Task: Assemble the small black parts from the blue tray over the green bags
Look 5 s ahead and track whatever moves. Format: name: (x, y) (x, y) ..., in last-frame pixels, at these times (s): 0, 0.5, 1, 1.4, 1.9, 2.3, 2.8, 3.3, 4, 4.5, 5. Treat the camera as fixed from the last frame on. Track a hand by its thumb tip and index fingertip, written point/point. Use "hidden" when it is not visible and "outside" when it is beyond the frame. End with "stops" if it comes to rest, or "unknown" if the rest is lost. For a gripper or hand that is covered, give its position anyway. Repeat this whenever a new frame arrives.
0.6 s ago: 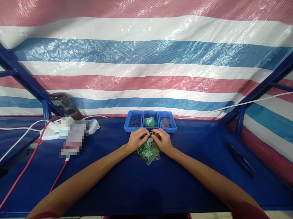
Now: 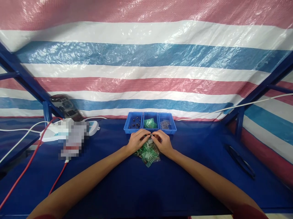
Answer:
right hand: (153, 137)/(152, 136) (154, 136)/(151, 136) (154, 136)/(151, 137) (154, 136)/(151, 135) (153, 137)/(150, 135) (153, 137)/(151, 137) (155, 136)/(154, 141) (154, 137)/(152, 136) stops

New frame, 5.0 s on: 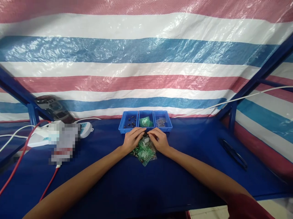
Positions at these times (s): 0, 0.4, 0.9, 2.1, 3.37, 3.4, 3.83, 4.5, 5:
left hand: (143, 134)/(147, 130) (143, 134)/(145, 131) (144, 136)/(146, 133) stops

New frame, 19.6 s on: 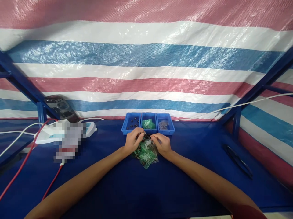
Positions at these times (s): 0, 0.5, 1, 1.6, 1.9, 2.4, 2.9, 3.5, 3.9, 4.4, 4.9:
small black plastic part: (144, 133) (134, 117) hidden hidden hidden hidden hidden hidden hidden hidden hidden
small green circuit board bag: hidden (144, 139) (144, 139) (146, 139) (148, 138) (148, 132) (149, 134) (148, 135) stops
left hand: (143, 134)/(144, 134) (134, 117)/(133, 116) (139, 126)/(141, 124) (144, 147)/(148, 145) (146, 137)/(148, 139) (148, 129)/(147, 131) (151, 137)/(150, 136) (149, 137)/(147, 138) (148, 137)/(146, 139) (148, 137)/(146, 140) (148, 139)/(149, 138)

